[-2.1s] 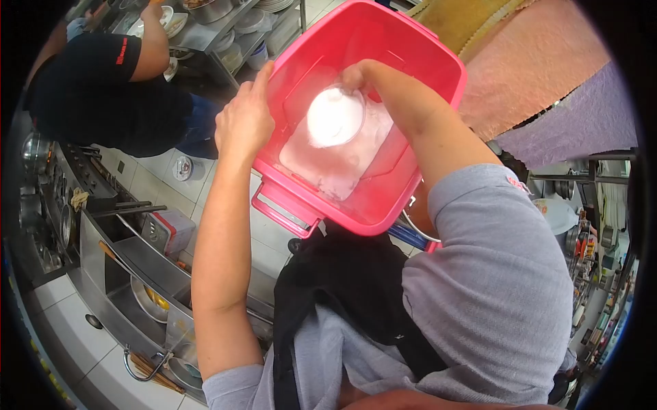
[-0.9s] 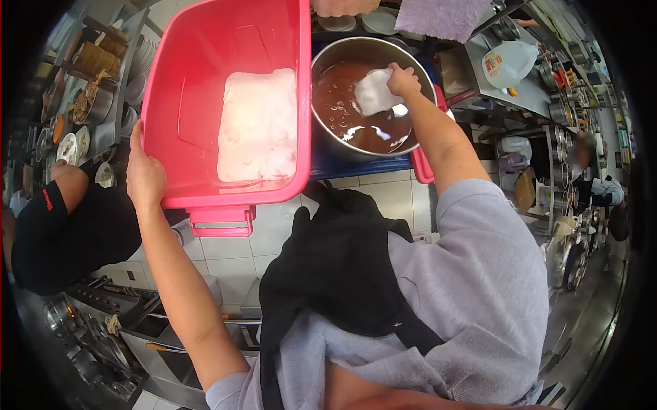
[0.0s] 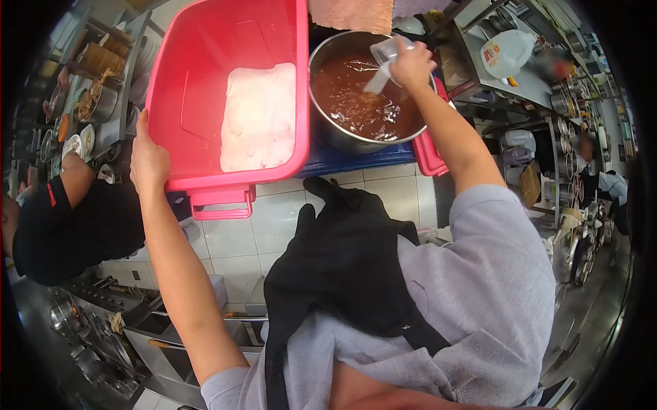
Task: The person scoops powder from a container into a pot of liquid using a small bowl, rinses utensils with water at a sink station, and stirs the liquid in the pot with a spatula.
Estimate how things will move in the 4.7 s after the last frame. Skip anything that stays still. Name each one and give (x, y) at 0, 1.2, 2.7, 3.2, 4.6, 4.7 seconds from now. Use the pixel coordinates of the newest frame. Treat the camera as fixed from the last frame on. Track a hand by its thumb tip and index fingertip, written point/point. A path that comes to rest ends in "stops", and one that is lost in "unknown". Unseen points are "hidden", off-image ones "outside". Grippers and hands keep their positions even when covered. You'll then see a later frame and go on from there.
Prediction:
pink plastic bin: (231, 97) (202, 105) (216, 96) (229, 89) (230, 96) (229, 96)
small clear plastic bowl: (391, 56) (232, 116) (225, 98) outside (385, 58) (395, 62)
right hand: (398, 63)/(399, 38) (233, 120)/(229, 110) (225, 78)/(207, 90) outside (392, 62)/(386, 39) (407, 60)/(416, 48)

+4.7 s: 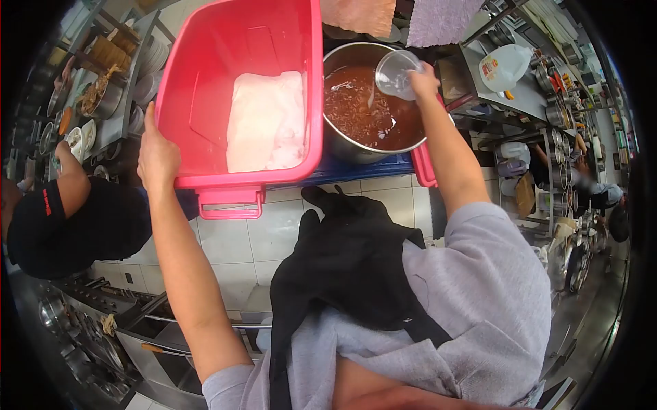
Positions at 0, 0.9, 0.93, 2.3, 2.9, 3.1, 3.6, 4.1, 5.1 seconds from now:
pink plastic bin: (242, 97) (221, 107) (219, 107) (226, 97) (242, 90) (243, 88) (244, 88) (244, 91) (241, 97)
small clear plastic bowl: (398, 75) (249, 83) (256, 85) (233, 123) outside (372, 9) (393, 93) (380, 78) (418, 21)
left hand: (163, 142)/(150, 105) (156, 143)/(139, 114) (157, 143)/(139, 114) (161, 140)/(139, 112) (159, 141)/(143, 109) stops
right hand: (411, 72)/(419, 61) (242, 100)/(233, 98) (247, 102)/(238, 99) (230, 108)/(217, 116) outside (392, 5)/(378, 0) (407, 82)/(406, 71) (387, 70)/(380, 58) (431, 16)/(444, 5)

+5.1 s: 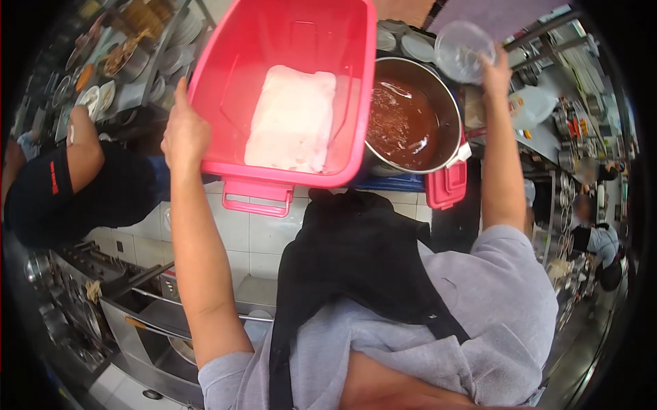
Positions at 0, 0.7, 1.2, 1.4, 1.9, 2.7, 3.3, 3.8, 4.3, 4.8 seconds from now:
pink plastic bin: (284, 92) (268, 92) (260, 93) (263, 91) (276, 88) (286, 87) (286, 88) (286, 90) (285, 89) (284, 95)
small clear plastic bowl: (464, 52) (291, 83) (278, 122) (271, 132) (268, 124) (381, 7) (419, 116) (412, 94) (413, 83) (474, 58)
left hand: (193, 120)/(180, 81) (192, 115)/(170, 90) (190, 119)/(170, 89) (192, 118)/(169, 87) stops
right hand: (479, 51)/(492, 43) (273, 90)/(264, 80) (278, 128)/(269, 118) (271, 136)/(260, 131) (263, 110)/(249, 117) outside (431, 104)/(428, 91) (420, 93)/(410, 74) (420, 85)/(413, 66) (493, 63)/(498, 47)

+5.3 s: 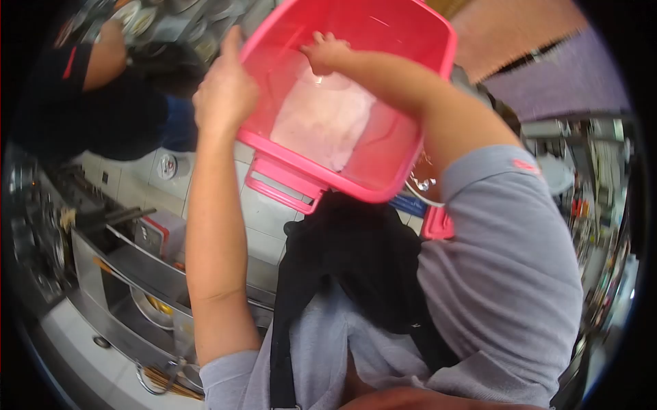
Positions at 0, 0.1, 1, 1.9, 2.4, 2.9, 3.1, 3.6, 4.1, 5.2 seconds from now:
pink plastic bin: (344, 92) (336, 89) (326, 90) (343, 83) (348, 79) (355, 78) (356, 77) (353, 79) (354, 82) (321, 86)
small clear plastic bowl: (320, 68) (321, 69) (302, 119) (301, 115) (362, 45) (476, 124) (460, 146) (455, 137) (484, 128) (337, 77)
right hand: (319, 58)/(315, 46) (311, 66)/(308, 55) (300, 125)/(291, 107) (309, 100)/(284, 100) (391, 33)/(346, 12) (493, 129)/(490, 111) (478, 141)/(478, 130) (467, 135)/(469, 119) (489, 134)/(503, 116) (324, 86)/(309, 79)

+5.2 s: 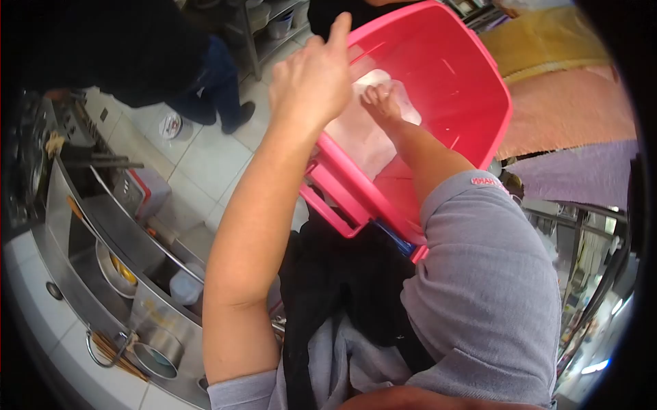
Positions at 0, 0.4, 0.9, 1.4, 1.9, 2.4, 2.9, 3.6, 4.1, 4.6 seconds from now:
pink plastic bin: (413, 120) (410, 122) (412, 120) (419, 118) (426, 120) (429, 124) (433, 129) (426, 122) stops
small clear plastic bowl: (386, 101) (387, 114) (360, 126) (349, 138) (352, 122) (357, 118) (370, 120) (521, 156) (457, 201) (480, 185)
left hand: (333, 62)/(337, 19) (338, 68)/(339, 24) (332, 66)/(340, 19) (338, 69)/(343, 20) (339, 67)/(348, 20) (337, 68)/(347, 19) (338, 71)/(352, 23) stops
right hand: (371, 105)/(358, 93) (380, 123)/(381, 98) (361, 134)/(363, 106) (333, 136)/(330, 121) (362, 116)/(340, 109) (375, 108)/(351, 98) (396, 107)/(366, 102) (533, 171)/(531, 150) (474, 198)/(477, 186) (485, 193)/(495, 177)

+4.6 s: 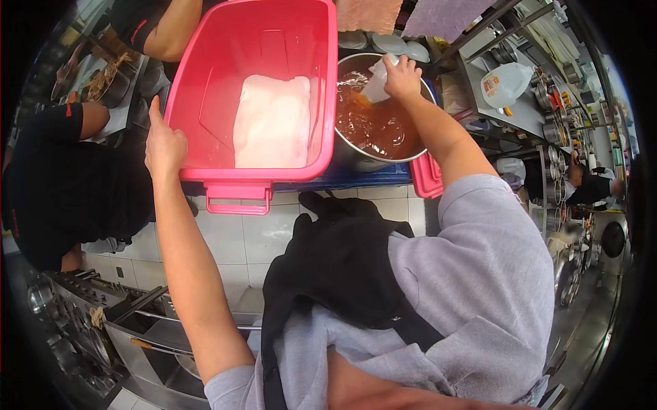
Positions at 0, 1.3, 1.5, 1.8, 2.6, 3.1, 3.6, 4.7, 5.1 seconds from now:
pink plastic bin: (255, 94) (236, 100) (217, 101) (214, 97) (222, 99) (231, 96) (244, 93) (258, 87) (257, 89)
small clear plastic bowl: (384, 76) (250, 84) (264, 99) (267, 123) (260, 145) (241, 139) (254, 96) (392, 102) (384, 80)
right hand: (394, 78)/(388, 58) (252, 102)/(229, 85) (258, 114)/(247, 93) (258, 127)/(262, 109) (242, 148)/(245, 150) (248, 125)/(229, 133) (260, 79)/(237, 91) (399, 89)/(390, 81) (393, 72)/(393, 58)

